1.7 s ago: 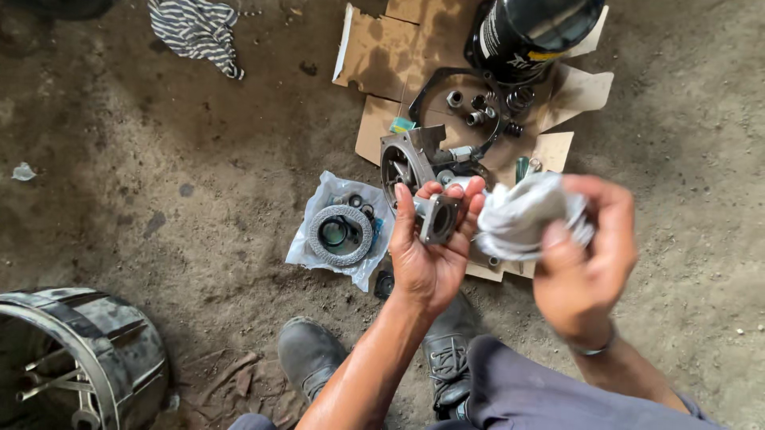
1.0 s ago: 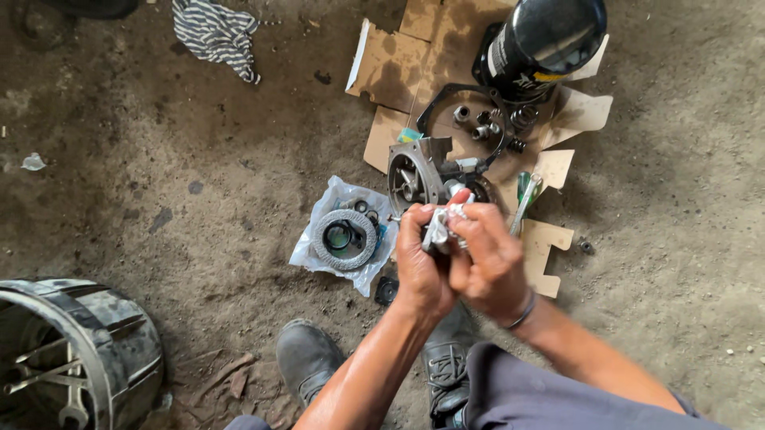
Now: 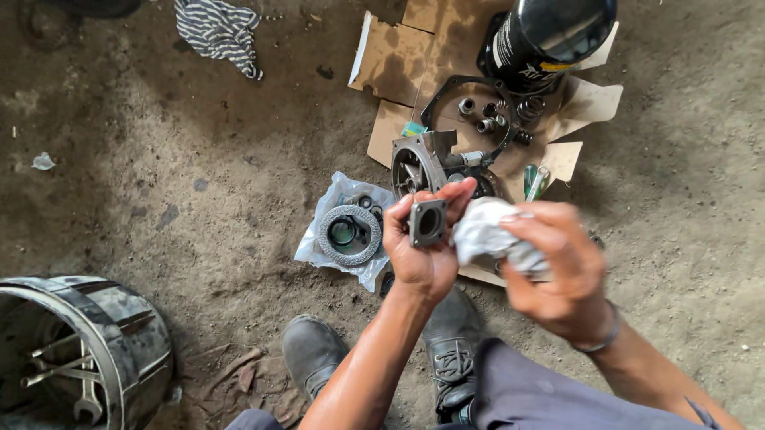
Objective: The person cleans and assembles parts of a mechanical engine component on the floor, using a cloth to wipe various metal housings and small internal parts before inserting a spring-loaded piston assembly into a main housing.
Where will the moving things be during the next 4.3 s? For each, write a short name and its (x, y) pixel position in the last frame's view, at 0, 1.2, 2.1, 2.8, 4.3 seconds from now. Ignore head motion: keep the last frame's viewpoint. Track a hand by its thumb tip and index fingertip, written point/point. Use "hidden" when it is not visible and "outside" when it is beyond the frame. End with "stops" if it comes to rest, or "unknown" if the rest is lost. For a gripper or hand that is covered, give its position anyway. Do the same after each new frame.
white wiping cloth: (493, 235) (440, 256) (453, 296) (534, 188) (525, 189)
small cylindrical valve housing with square flange: (427, 222) (423, 217) (435, 227) (370, 212) (332, 227)
left hand: (405, 199)/(430, 201) (413, 188)/(419, 189) (433, 191)/(433, 208) (366, 177)/(370, 180) (319, 197)/(327, 199)
right hand: (507, 251)/(516, 220) (456, 260)/(445, 252) (454, 261)/(441, 260) (519, 195)/(534, 173) (517, 112)/(517, 101)

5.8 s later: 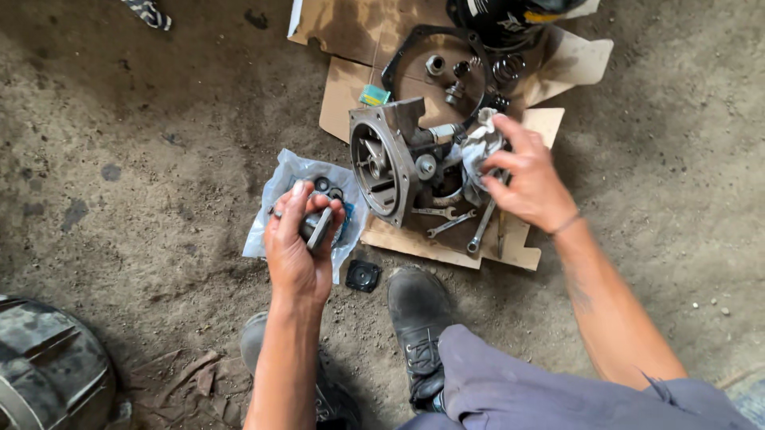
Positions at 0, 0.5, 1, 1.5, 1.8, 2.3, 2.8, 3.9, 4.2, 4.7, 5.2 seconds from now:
white wiping cloth: (480, 153) (634, 128) (476, 197) stops
small cylindrical valve housing with square flange: (313, 228) (320, 222) (315, 226) (312, 230) (319, 226) (354, 218) (375, 220) (386, 223) (390, 224) (388, 225) (379, 220)
black coil spring: (496, 103) (496, 103) (496, 103) (504, 106) (523, 137) (386, 247) (377, 242) (377, 249) (376, 248) (377, 256) (400, 259)
small silver spring cap: hidden hidden hidden hidden (546, 148) (418, 250) hidden hidden hidden hidden (436, 250)
left hand: (294, 189)/(303, 190) (307, 180)/(318, 184) (299, 185)/(311, 187) (295, 191)/(307, 192) (287, 185)/(315, 184) (309, 186)/(350, 193) (331, 195)/(368, 200) (363, 205)/(402, 195) (361, 202)/(392, 194) (351, 199)/(388, 199) (331, 201)/(372, 200)
right hand: (494, 176)/(492, 165) (661, 140)/(661, 136) (532, 133)/(544, 137) (498, 119)/(511, 102) (510, 147)/(518, 129) (394, 261)/(404, 231) (378, 257)/(388, 226) (381, 266)/(380, 232) (389, 253)/(386, 233) (401, 257)/(406, 249) (416, 270)/(407, 243)

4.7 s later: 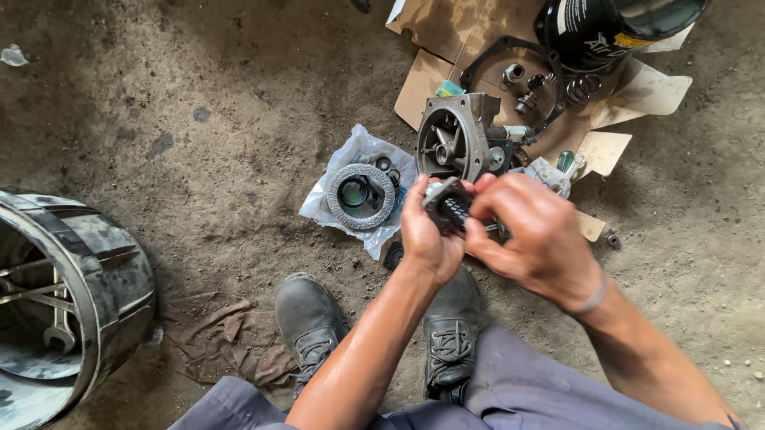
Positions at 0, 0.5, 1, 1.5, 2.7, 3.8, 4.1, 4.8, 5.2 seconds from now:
small cylindrical valve housing with square flange: (447, 204) (442, 196) (444, 194) (457, 200) (465, 196) (477, 194) (483, 209) (478, 217) (485, 220)
black coil spring: (455, 210) (456, 235) (459, 233) (472, 241) (479, 246) (510, 217) (527, 196) (509, 188) (506, 193)
small silver spring cap: hidden (498, 227) (489, 210) (482, 205) (460, 195) (511, 244) (521, 225) (541, 185) (525, 186)
left hand: (417, 174)/(452, 179) (400, 171)/(439, 175) (404, 171)/(445, 173) (422, 178)/(451, 174) (427, 170)/(457, 163) (461, 161)/(466, 143) (504, 222)/(499, 178) (502, 205)/(503, 174) (507, 209)/(508, 179)
right hand: (471, 220)/(481, 211) (475, 243)/(469, 217) (494, 225)/(489, 198) (483, 217)/(488, 196) (495, 254)/(472, 227) (532, 215)/(502, 195) (543, 199)/(527, 173) (556, 190)/(542, 170) (543, 200)/(556, 154)

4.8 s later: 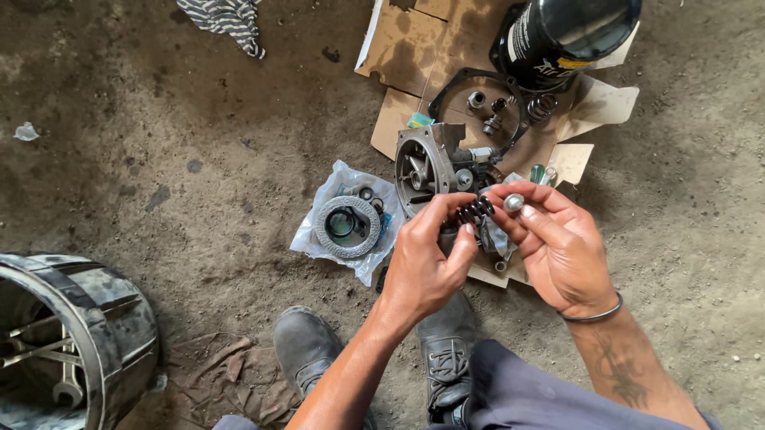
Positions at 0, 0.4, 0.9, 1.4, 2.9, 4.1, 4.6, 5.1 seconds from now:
small cylindrical valve housing with square flange: (449, 239) (459, 242) (475, 278) (456, 248) (598, 202) (527, 202) (553, 200) (507, 224)
black coil spring: (473, 210) (476, 214) (484, 232) (515, 218) hidden hidden hidden hidden
small silver spring cap: (513, 203) (493, 206) (506, 227) (540, 220) hidden hidden hidden hidden
left hand: (469, 226)/(469, 197) (477, 229)/(476, 201) (475, 243)/(496, 219) (446, 217)/(463, 189) (639, 253)/(637, 150) (539, 222)/(612, 165) (411, 173)/(410, 145) (488, 230)/(493, 226)
right hand: (528, 206)/(512, 189) (513, 217)/(520, 174) (496, 252)/(500, 203) (520, 239)/(534, 198) (573, 248)/(584, 196) (543, 212)/(521, 192) (576, 210)/(563, 200) (530, 232)/(509, 222)

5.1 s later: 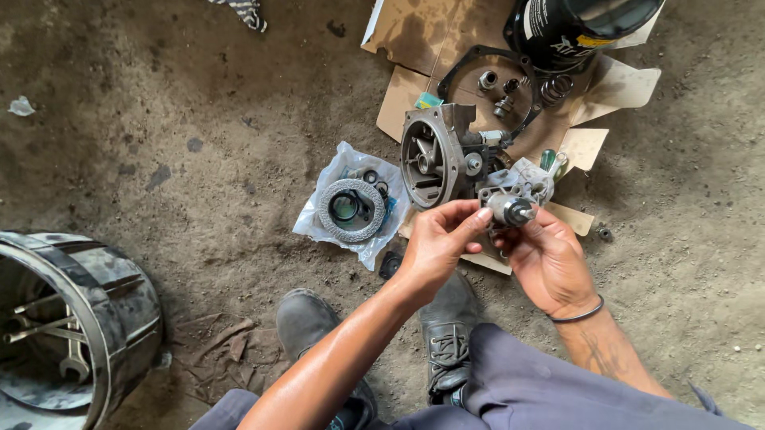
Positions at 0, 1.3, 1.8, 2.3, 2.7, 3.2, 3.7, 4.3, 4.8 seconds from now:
small cylindrical valve housing with square flange: (506, 208) (514, 194) (508, 207) (506, 204) (504, 185) (488, 228) (572, 231) (518, 240) (531, 215)
black coil spring: hidden hidden hidden hidden hidden hidden (475, 224) (482, 230) (498, 191)
small silver spring cap: hidden hidden hidden hidden hidden hidden (482, 219) (493, 227) (518, 193)
left hand: (486, 214)/(491, 211) (494, 209)/(496, 193) (487, 210)/(494, 199) (488, 208)/(494, 198) (488, 199)/(486, 183) (450, 200)/(490, 193) (468, 203)/(488, 206) (479, 218)/(486, 214) (471, 209)/(475, 199)
right hand: (529, 217)/(508, 206) (507, 214)/(512, 169) (535, 199)/(516, 180) (526, 187)/(505, 191) (517, 169)/(509, 182) (504, 216)/(492, 210) (585, 203)/(555, 213) (489, 242)/(493, 214) (505, 206)/(517, 183)

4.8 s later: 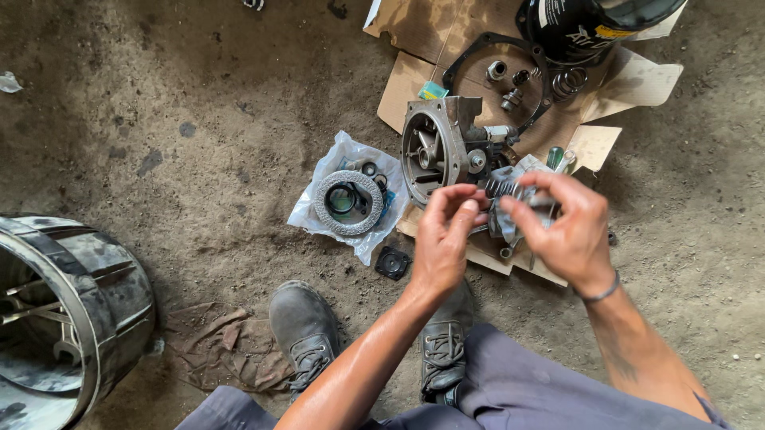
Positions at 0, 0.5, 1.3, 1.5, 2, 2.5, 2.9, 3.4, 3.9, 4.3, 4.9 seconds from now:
small cylindrical valve housing with square flange: (533, 215) (519, 184) (477, 153) (471, 153) (487, 155) (532, 188) (519, 165) (477, 135) (484, 138) (461, 136) (462, 138)
black coil spring: (501, 189) (483, 159) (432, 135) (429, 136) (435, 140) (435, 140) (435, 140) (435, 140) (435, 140) hidden hidden
small silver spring cap: (521, 191) (497, 165) (443, 131) (441, 132) (447, 134) (447, 134) (447, 134) hidden hidden hidden hidden
large cast metal main housing: (446, 150) (447, 150) (435, 125) stops
left hand: (471, 205)/(475, 195) (464, 203)/(432, 169) (415, 160)/(408, 154) (415, 161)/(407, 153) (418, 164)/(410, 154) (420, 161)/(412, 154) (420, 163)/(414, 153) (426, 166)/(416, 154) stops
right hand: (506, 204)/(520, 180) (486, 178)/(503, 156) (434, 145)/(453, 123) (436, 147)/(452, 125) (447, 170)/(473, 129) (604, 208)/(535, 163) (504, 188)/(516, 146) (472, 163)/(481, 117) (478, 162)/(493, 114) (453, 161)/(462, 115) (450, 161)/(457, 118)

